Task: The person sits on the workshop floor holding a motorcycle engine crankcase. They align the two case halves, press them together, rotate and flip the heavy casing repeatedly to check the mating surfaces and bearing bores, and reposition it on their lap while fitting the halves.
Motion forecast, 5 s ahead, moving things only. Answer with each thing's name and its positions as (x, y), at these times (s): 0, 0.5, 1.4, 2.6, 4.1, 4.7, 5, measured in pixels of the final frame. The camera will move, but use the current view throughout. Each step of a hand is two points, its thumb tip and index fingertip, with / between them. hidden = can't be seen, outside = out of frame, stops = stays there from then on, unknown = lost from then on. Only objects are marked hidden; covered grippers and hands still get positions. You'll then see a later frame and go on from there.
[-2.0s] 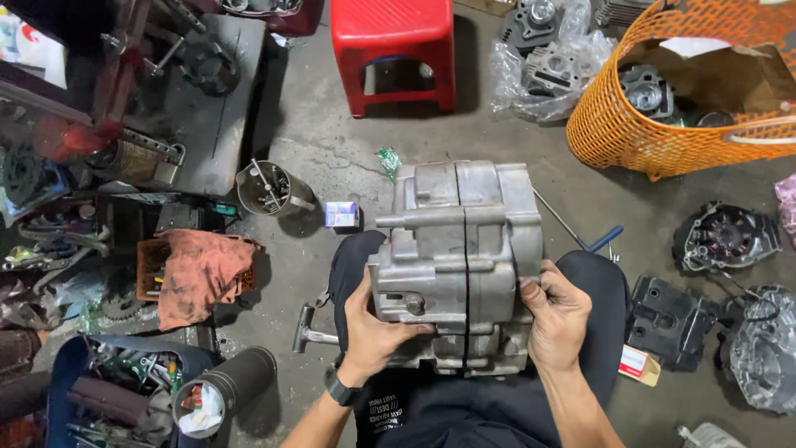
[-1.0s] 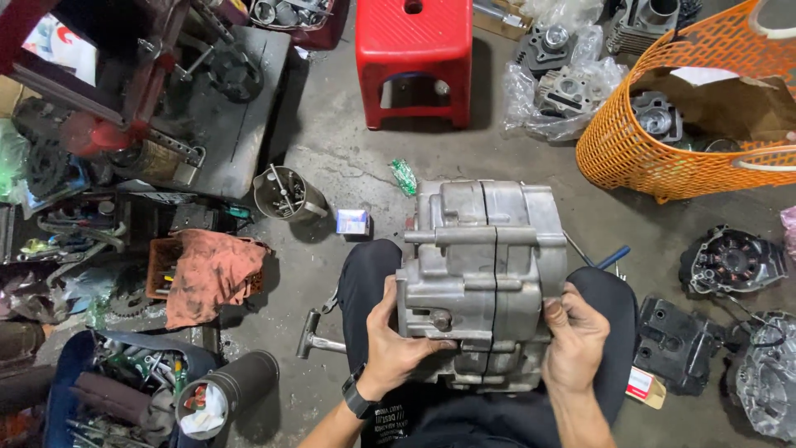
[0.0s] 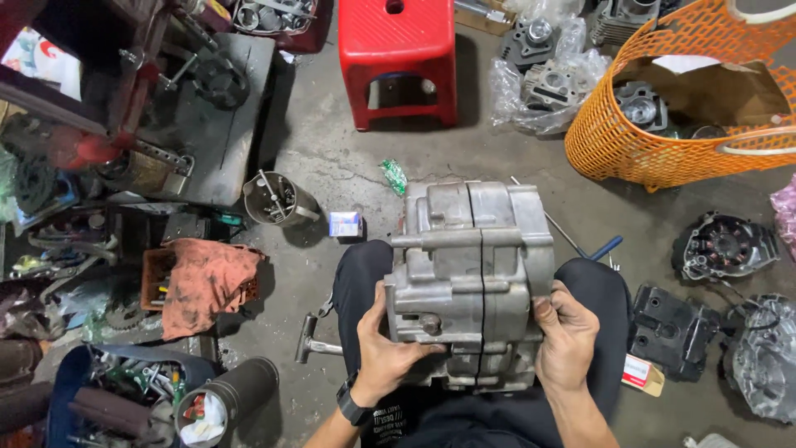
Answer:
silver engine crankcase: (470, 284) (475, 284) (474, 282) (476, 283) (497, 286) (473, 297) (456, 289)
left hand: (443, 344)/(417, 284) (447, 347)/(416, 284) (444, 346)/(407, 279) (468, 350)/(411, 272) (419, 324)/(408, 272) (373, 305)/(354, 263) (377, 289)/(370, 255)
right hand: (537, 300)/(534, 309) (542, 303)/(538, 314) (546, 301)/(543, 319) (540, 297)/(532, 282) (480, 278)/(520, 294) (421, 270)/(448, 283) (386, 268)/(405, 274)

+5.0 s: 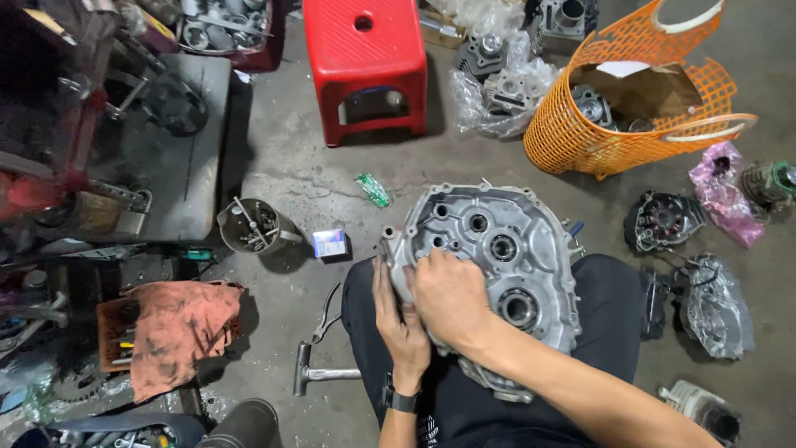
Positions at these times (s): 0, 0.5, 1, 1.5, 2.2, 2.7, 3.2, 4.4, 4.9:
silver engine crankcase: (483, 284) (488, 285) (499, 276) (500, 273) (471, 279) (489, 283) (501, 272) (502, 282) (507, 286)
left hand: (406, 296)/(387, 264) (423, 278)/(387, 249) (430, 256)/(404, 231) (424, 262)/(398, 238) (389, 304)/(366, 265) (430, 321)/(428, 268) (414, 229)/(408, 201) (432, 304)/(436, 296) (420, 284)/(424, 251)
right hand: (409, 274)/(428, 278) (583, 241)/(591, 216) (555, 242)/(559, 208) (550, 233)/(557, 206) (494, 314)/(499, 258) (550, 252)/(555, 219) (567, 245)/(573, 216) (565, 220)/(578, 198) (600, 295)/(627, 247)

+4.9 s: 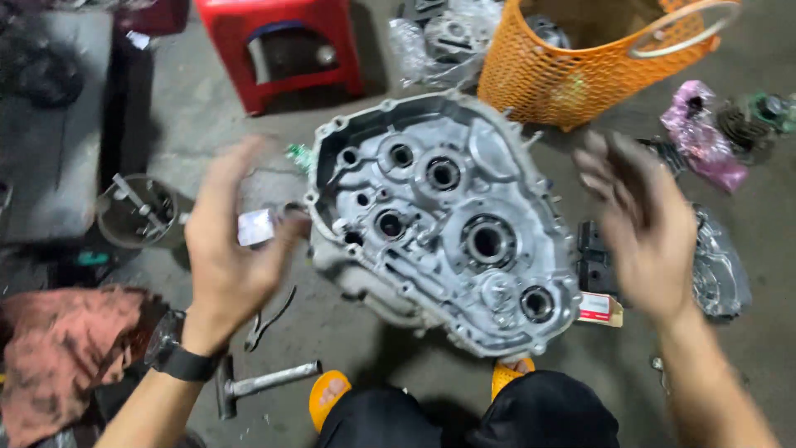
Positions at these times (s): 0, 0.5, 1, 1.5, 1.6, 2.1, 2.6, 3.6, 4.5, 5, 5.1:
silver engine crankcase: (442, 224) (430, 222) (475, 200) (475, 203) (477, 204) (466, 209) (498, 193) (515, 200) (505, 204) (463, 221) (457, 218)
left hand: (320, 240)/(309, 183) (322, 147)/(341, 128) (344, 178)/(351, 143) (345, 183)/(354, 138) (343, 182)/(357, 137) (342, 161)/(357, 131) (430, 258)/(430, 204) (399, 296)/(427, 257) (390, 279)/(422, 244) (376, 292)/(403, 257) (376, 293)/(400, 258)
right hand: (571, 222)/(596, 154) (497, 342)/(560, 250) (569, 290)/(601, 200) (546, 288)/(607, 209) (543, 291)/(610, 209) (537, 317)/(608, 226) (619, 270)/(618, 204) (540, 154)/(545, 150) (543, 170)/(570, 123) (534, 191)/(545, 175) (523, 208)/(535, 192)

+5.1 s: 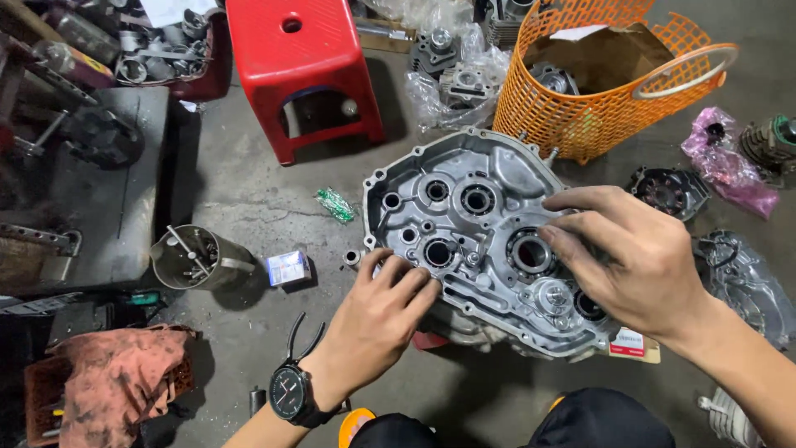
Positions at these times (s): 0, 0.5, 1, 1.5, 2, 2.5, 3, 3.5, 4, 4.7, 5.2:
silver engine crankcase: (488, 245) (505, 236) (525, 238) (497, 241) (475, 239) (486, 237) (507, 231) (523, 244) (461, 253) (464, 218) (485, 206)
left hand: (413, 315)/(436, 282) (412, 315)/(441, 277) (422, 312)/(447, 277) (332, 246)/(337, 211) (356, 250)/(380, 218) (369, 256)/(386, 227) (397, 275)/(405, 248) (375, 264)/(387, 224) (321, 286)/(344, 272) (369, 128)/(363, 137) (484, 72)/(456, 103)
right hand: (548, 236)/(559, 221) (610, 240)/(617, 230) (594, 318)/(597, 283) (608, 294)/(604, 281) (475, 317)/(476, 267) (457, 292)/(471, 270) (507, 268)/(511, 225) (651, 252)/(634, 237) (570, 269)/(571, 238) (556, 284)/(529, 287) (549, 291)/(516, 287)

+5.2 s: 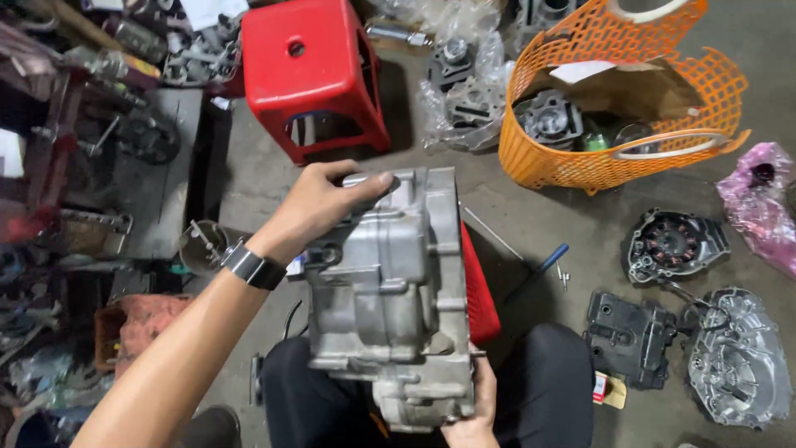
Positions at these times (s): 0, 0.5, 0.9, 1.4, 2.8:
left hand: (388, 184)/(378, 193) (381, 183)/(363, 167) (347, 313)/(326, 270) (353, 312)/(340, 261) (344, 287)/(343, 258)
right hand: (475, 349)/(447, 338) (454, 287)/(460, 259) (449, 286)/(451, 267) (431, 317)/(434, 275) (448, 340)/(465, 330)

